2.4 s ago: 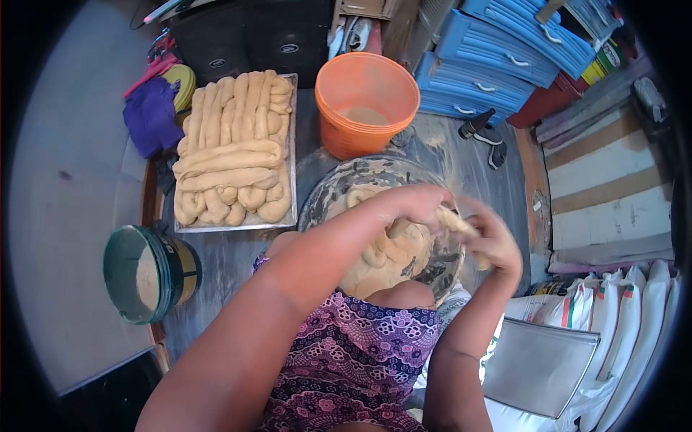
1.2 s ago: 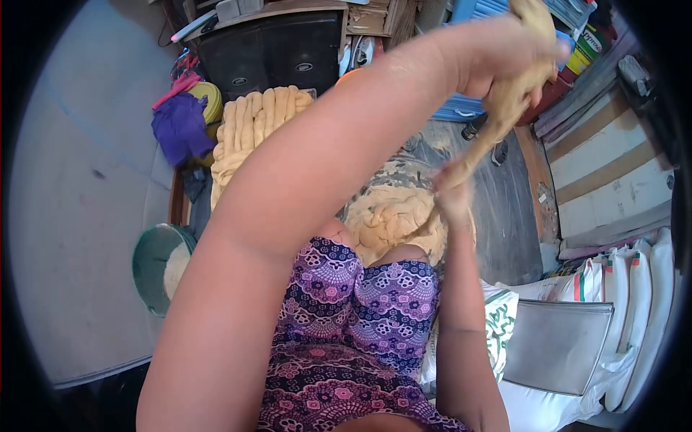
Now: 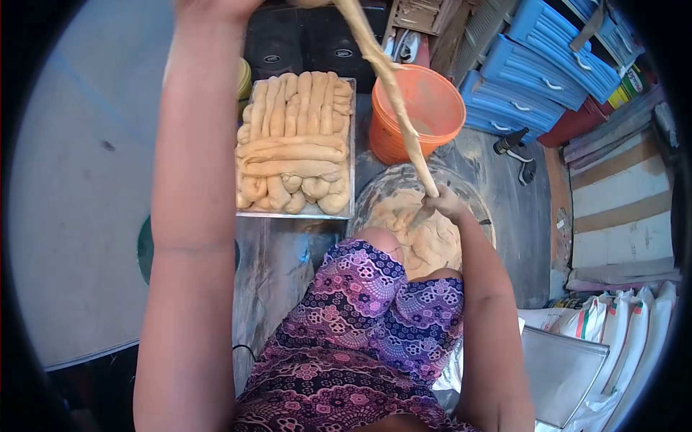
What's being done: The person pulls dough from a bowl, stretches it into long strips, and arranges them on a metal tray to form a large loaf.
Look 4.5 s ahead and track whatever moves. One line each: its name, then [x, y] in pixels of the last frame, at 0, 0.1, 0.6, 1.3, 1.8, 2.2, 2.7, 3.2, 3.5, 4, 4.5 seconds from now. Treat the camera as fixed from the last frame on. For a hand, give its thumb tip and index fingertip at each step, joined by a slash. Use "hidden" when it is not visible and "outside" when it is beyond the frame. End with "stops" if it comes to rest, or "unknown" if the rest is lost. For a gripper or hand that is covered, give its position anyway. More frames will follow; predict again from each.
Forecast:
long dough strip: [381, 67] [315, 59] [199, 128] [298, 83] [286, 117] [269, 114] [303, 108] [297, 114] [312, 114] [306, 111] [306, 111]
right hand: [420, 199]/[419, 190] [412, 182]/[412, 170] [314, 140]/[313, 128] [337, 102]/[355, 88] [342, 115]/[340, 108] [312, 107]/[313, 90] [343, 73]/[346, 68] [342, 105]/[347, 107] [325, 112]/[331, 104] [444, 202]/[448, 192] [413, 227]/[415, 211]

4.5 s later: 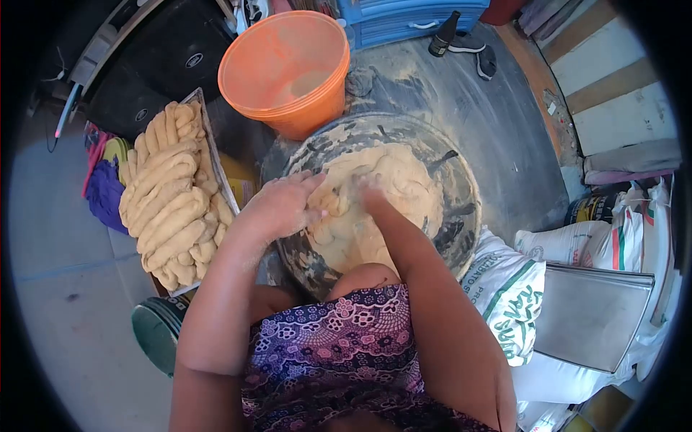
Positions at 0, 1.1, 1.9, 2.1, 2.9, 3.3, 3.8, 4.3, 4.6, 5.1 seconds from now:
long dough strip: [368, 189] [351, 192] [437, 152] [412, 193] [411, 239] [411, 239] [411, 239] hidden hidden hidden
short dough strip: hidden hidden hidden hidden hidden hidden hidden [357, 159] [232, 125] [170, 145]
left hand: [320, 214]/[317, 174] [360, 205]/[347, 170] [380, 203]/[380, 179] [356, 217]/[354, 193] [312, 220]/[306, 187] [318, 220]/[312, 188] [331, 221]/[322, 189] [341, 120]/[349, 124] [62, 111]/[86, 104] [120, 195]/[121, 192]
right hand: [360, 199]/[354, 179] [340, 207]/[340, 162] [611, 89]/[593, 87] [505, 158]/[496, 158] [354, 277]/[357, 265] [358, 247]/[361, 227] [359, 284]/[361, 267] [328, 206]/[328, 209] [338, 197]/[342, 189] [170, 114]/[178, 91]

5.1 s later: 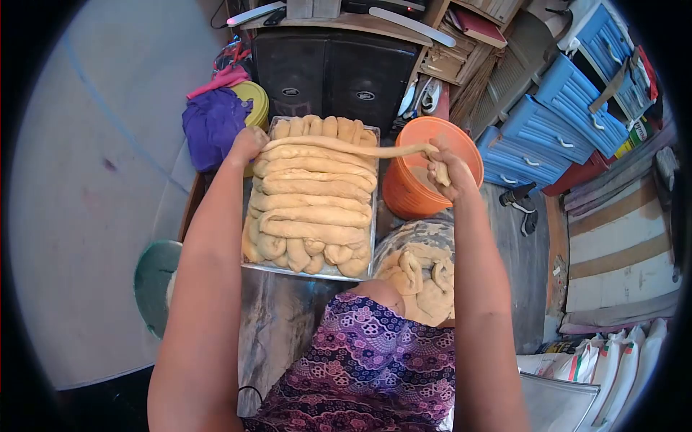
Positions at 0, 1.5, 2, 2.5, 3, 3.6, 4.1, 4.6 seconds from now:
long dough strip: hidden [438, 279] [447, 281] [503, 259] [495, 257] [494, 220] [535, 221] [380, 138]
short dough strip: [351, 148] [326, 139] stops
left hand: [264, 135]/[263, 134] [463, 282]/[461, 257] [463, 281]/[456, 262] [509, 207]/[517, 217] [511, 226]/[512, 229] [572, 121]/[557, 117] [576, 203]/[571, 205] outside
right hand: [435, 156]/[432, 141] [440, 290]/[446, 283] [458, 278]/[460, 271] [530, 272]/[514, 266] [532, 233]/[520, 221] [442, 281]/[444, 271] [552, 238]/[536, 236] [435, 282]/[435, 277]

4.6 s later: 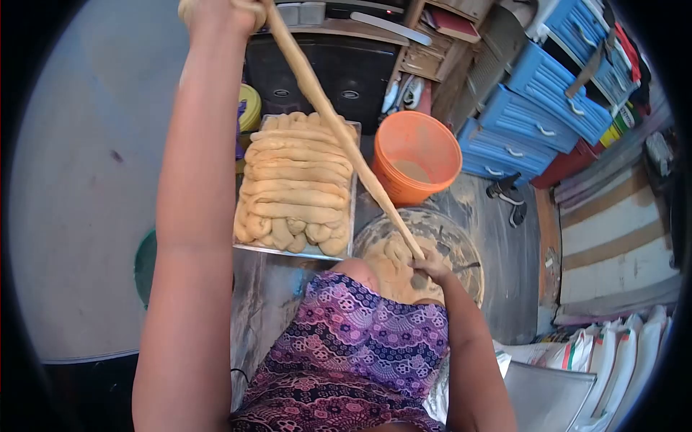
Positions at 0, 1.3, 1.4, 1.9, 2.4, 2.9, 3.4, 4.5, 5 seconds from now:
long dough strip: [337, 127] [291, 92] [323, 103] [314, 114] [308, 133] [319, 138] [339, 160] stops
thin dough strip: hidden hidden hidden hidden hidden hidden hidden [408, 249] [507, 205]
left hand: outside outside [281, 28]/[287, 34] [284, 109]/[270, 92] [271, 142]/[267, 129] [264, 129]/[288, 133] [338, 154]/[328, 137] [416, 233]/[409, 218] [430, 270]/[435, 260]
right hand: [410, 266]/[410, 262] [315, 75]/[315, 80] [337, 90]/[336, 94] [366, 125]/[364, 124] [347, 132]/[343, 122] [320, 227]/[304, 211] [349, 227]/[347, 211] [412, 234]/[409, 237] [530, 193]/[515, 186]

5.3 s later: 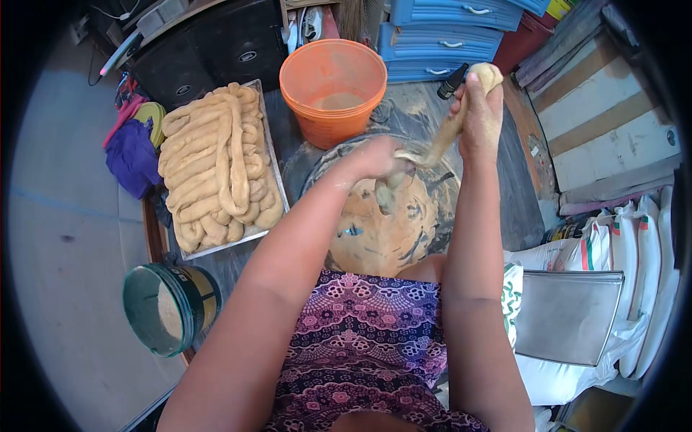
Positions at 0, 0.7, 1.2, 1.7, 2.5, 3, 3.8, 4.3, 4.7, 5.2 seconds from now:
thin dough strip: [441, 143] [377, 147] [378, 143] [440, 183] [481, 129] [425, 152] [428, 215] [390, 225] [388, 229] [412, 171]
left hand: [410, 169]/[404, 161] [396, 113]/[396, 109] [333, 84]/[349, 92] [411, 174]/[407, 169] [444, 148]/[447, 143] [402, 123]/[381, 104] [442, 211]/[446, 184] [396, 182]/[399, 162] [385, 186]/[382, 169] [403, 184]/[403, 176]
right hand: [470, 74]/[470, 77] [369, 183]/[350, 151] [427, 156]/[417, 140] [482, 148]/[475, 132] [528, 102]/[496, 60] [459, 199]/[449, 163] [438, 214]/[428, 180] [417, 210]/[415, 195] [399, 242]/[403, 232] [414, 183]/[413, 159]

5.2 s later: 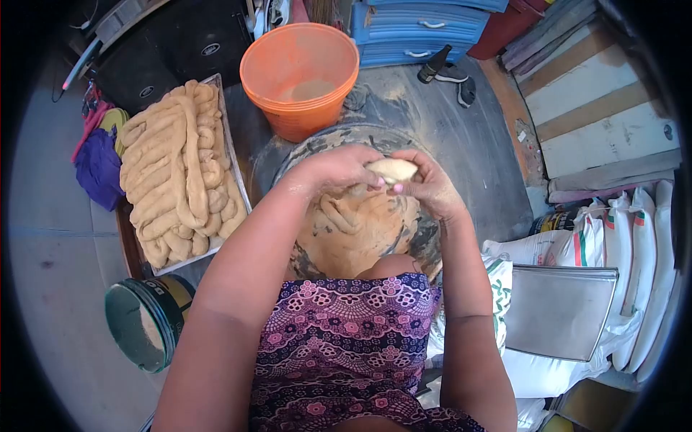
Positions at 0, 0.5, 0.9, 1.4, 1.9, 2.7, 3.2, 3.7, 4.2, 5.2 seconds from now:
thin dough strip: [391, 171] [397, 136] [405, 133] [390, 119] [387, 128] [396, 136] [396, 146] [412, 202] [381, 203] [371, 192]
left hand: [381, 187]/[381, 175] [402, 150]/[390, 127] [395, 133]/[392, 122] [379, 106]/[381, 92] [391, 111]/[390, 97] [399, 116]/[390, 98] [347, 81]/[407, 105] [287, 208]/[286, 200] [347, 222]/[346, 209] [315, 235]/[317, 220]
right hand: [394, 186]/[392, 157] [406, 147]/[411, 133] [414, 138]/[430, 119] [412, 144]/[421, 133] [418, 145]/[427, 122] [424, 126]/[413, 104] [388, 134]/[410, 94] [540, 183]/[525, 172] [395, 240]/[412, 234] [382, 197]/[390, 181]

